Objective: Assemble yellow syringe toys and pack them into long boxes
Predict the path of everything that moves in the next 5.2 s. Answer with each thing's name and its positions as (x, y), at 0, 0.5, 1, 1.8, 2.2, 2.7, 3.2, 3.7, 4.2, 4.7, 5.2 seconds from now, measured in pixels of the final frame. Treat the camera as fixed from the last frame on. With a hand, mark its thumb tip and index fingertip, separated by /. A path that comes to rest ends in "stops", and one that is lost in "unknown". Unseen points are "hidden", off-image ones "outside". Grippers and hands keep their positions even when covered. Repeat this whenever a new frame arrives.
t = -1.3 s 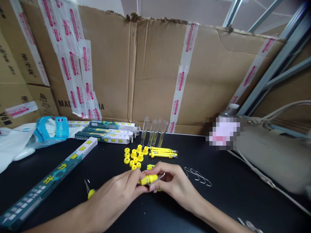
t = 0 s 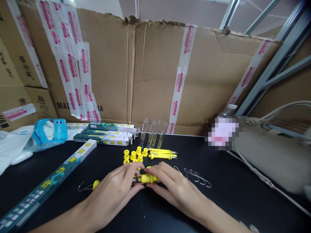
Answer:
assembled yellow and clear syringe toy: (126, 181) (143, 170) (150, 162) (152, 153) (163, 161) (174, 152) (180, 146) (195, 124) (175, 148) (175, 151) (165, 157)
long green and white box: (112, 127) (112, 127) (112, 127) (112, 127) (112, 127) (112, 127) (108, 125) (105, 173) (101, 186) (102, 183) (102, 180)
left hand: (138, 184)/(144, 171) (141, 180)/(134, 176) (134, 170)/(133, 166) (135, 163)/(135, 153) (149, 180)/(147, 164) (132, 132)/(134, 122) (118, 126)/(130, 121) (137, 169)/(155, 159) (131, 177)/(152, 183) (128, 176)/(151, 179) (123, 172)/(152, 175)
right hand: (151, 185)/(144, 173) (162, 172)/(157, 161) (173, 162)/(165, 146) (179, 144)/(169, 139) (164, 155)/(156, 155) (174, 145)/(166, 144) (186, 136)/(173, 134) (201, 114)/(188, 116) (184, 136)/(169, 136) (179, 142)/(169, 140) (164, 156)/(155, 148)

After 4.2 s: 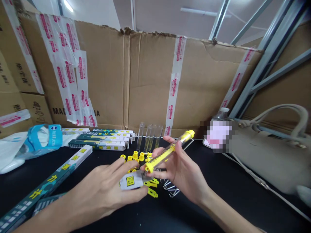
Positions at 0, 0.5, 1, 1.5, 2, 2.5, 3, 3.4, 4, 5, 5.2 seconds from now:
assembled yellow and clear syringe toy: (169, 151) (170, 154) (160, 162) (151, 162) (148, 165) (147, 168) (146, 170) hidden hidden hidden hidden
long green and white box: (95, 193) (96, 190) (96, 187) (96, 184) (96, 183) (97, 184) (96, 185) (97, 186) (95, 190) stops
left hand: (126, 183)/(148, 189) (123, 182)/(147, 184) (118, 178)/(147, 180) (117, 178)/(149, 175) (116, 176)/(148, 174) (122, 178)/(150, 175) (120, 178)/(153, 179) (131, 178)/(139, 161) (130, 182)/(144, 168) (128, 179)/(143, 164) (126, 180)/(144, 168)
right hand: (177, 140)/(164, 140) (173, 146)/(164, 144) (158, 160)/(150, 152) (155, 162)/(152, 151) (156, 163)/(150, 160) (148, 174)/(151, 165) (147, 171)/(148, 167) (147, 176)/(141, 175) (149, 175)/(146, 169) (146, 171)/(145, 161) (148, 170)/(144, 163)

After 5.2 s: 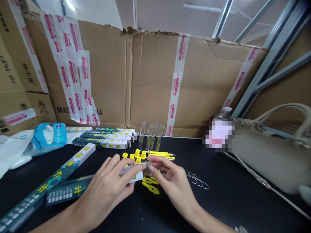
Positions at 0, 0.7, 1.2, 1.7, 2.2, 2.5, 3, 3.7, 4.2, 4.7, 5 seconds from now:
long green and white box: (97, 185) (101, 179) (104, 181) (100, 183) (97, 184) (91, 179) (56, 185) stops
yellow plunger rod: hidden hidden hidden hidden hidden hidden hidden (158, 159) (150, 159) (120, 162) (120, 164)
left hand: (128, 177)/(146, 166) (132, 175)/(141, 166) (136, 177)/(143, 165) (135, 175)/(140, 163) (134, 176)/(139, 164) (129, 165)/(129, 150) (93, 155)/(95, 145) (127, 162)/(129, 149) (138, 173)/(136, 149) (123, 148)/(123, 155) (126, 150)/(126, 159)
right hand: (150, 167)/(146, 161) (145, 176)/(144, 164) (144, 175)/(144, 164) (143, 175)/(146, 168) (145, 184)/(137, 176) (148, 175)/(141, 161) (158, 165)/(150, 163) (169, 163)/(167, 163) (156, 166)/(156, 165) (154, 173)/(154, 174) (172, 167)/(170, 168)

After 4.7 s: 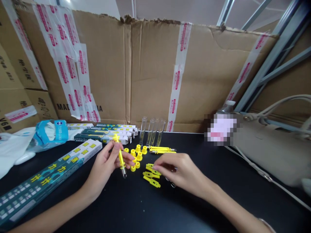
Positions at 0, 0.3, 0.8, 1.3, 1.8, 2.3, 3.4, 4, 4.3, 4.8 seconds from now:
yellow plunger rod: (121, 157) (121, 159) (127, 157) (126, 158) (127, 159) (128, 158) (118, 148) (121, 145) (122, 146) (123, 148)
left hand: (123, 143)/(124, 150) (126, 145)/(127, 154) (133, 151)/(132, 154) (134, 152)/(131, 155) (134, 153)/(132, 156) (136, 154)/(133, 157) (123, 144)/(123, 145) (126, 150)/(124, 149) (128, 163)/(123, 153) (138, 158)/(131, 153)
right hand: (154, 167)/(154, 168) (173, 161)/(171, 163) (165, 162)/(164, 164) (148, 192)/(148, 181) (161, 166)/(161, 167) (174, 159)/(174, 161) (149, 164)/(146, 165) (172, 147)/(168, 148) (165, 154)/(162, 154) (145, 173)/(142, 155)

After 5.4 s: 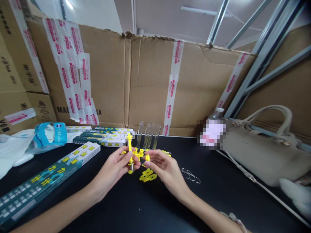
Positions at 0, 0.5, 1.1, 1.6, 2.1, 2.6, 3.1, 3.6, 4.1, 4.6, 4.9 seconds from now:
yellow plunger rod: (130, 152) (139, 158) (127, 148) (132, 163) (136, 167) (131, 158) (130, 157) (134, 155) (129, 150) (126, 146) (125, 148)
round yellow cap: (147, 158) (155, 150) (148, 164) (156, 161) (157, 165) (158, 161) (157, 163) (156, 162) (149, 160) (141, 158) (144, 151)
round yellow cap: hidden hidden hidden (144, 158) (146, 164) (150, 161) (146, 162) (145, 163) (148, 157) (129, 159) (123, 154)
left hand: (137, 152)/(137, 151) (141, 161)/(143, 164) (130, 149)/(130, 156) (138, 163)/(140, 165) (137, 168)/(138, 172) (125, 155)/(127, 159) (137, 163)/(135, 159) (132, 158)/(136, 163) (128, 151)/(129, 160) (134, 160)/(130, 152) (128, 155)/(126, 155)
right hand: (146, 163)/(146, 154) (154, 154)/(152, 146) (145, 167)/(144, 163) (148, 163)/(143, 155) (145, 167)/(144, 166) (149, 163)/(147, 160) (145, 165)/(145, 160) (145, 166)/(144, 162) (151, 160)/(146, 156) (131, 156)/(130, 157) (134, 147)/(139, 150)

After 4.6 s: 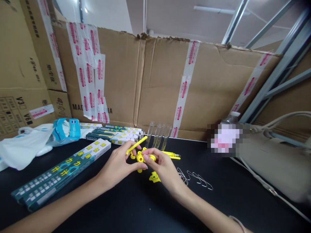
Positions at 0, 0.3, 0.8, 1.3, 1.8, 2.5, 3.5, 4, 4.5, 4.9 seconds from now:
yellow plunger rod: (137, 145) (135, 146) (134, 151) (150, 162) (149, 163) (145, 169) (146, 165) (142, 160) (142, 163) (142, 163)
flat yellow slotted tab: (169, 159) (168, 157) (166, 155) hidden hidden (160, 169) (156, 164) (149, 158) (151, 160) (151, 161)
round yellow cap: (153, 158) (155, 151) (157, 155) (159, 161) (159, 161) (153, 169) (149, 165) (141, 160) (141, 163) (141, 163)
round yellow cap: (140, 158) (134, 152) hidden hidden hidden hidden hidden hidden hidden hidden
left hand: (144, 159)/(140, 151) (138, 154)/(136, 153) (136, 160)/(136, 153) (144, 161)/(148, 166) (145, 164)/(149, 165) (146, 170)/(151, 164) (145, 164)/(151, 159) (145, 164)/(145, 163) (144, 164)/(148, 163) (144, 165)/(147, 160)
right hand: (143, 154)/(141, 156) (146, 146)/(150, 149) (166, 156)/(161, 155) (161, 162)/(156, 157) (162, 160)/(158, 157) (153, 173)/(151, 162) (157, 168)/(152, 159) (176, 162)/(172, 163) (177, 174)/(175, 175) (176, 171)/(174, 170)

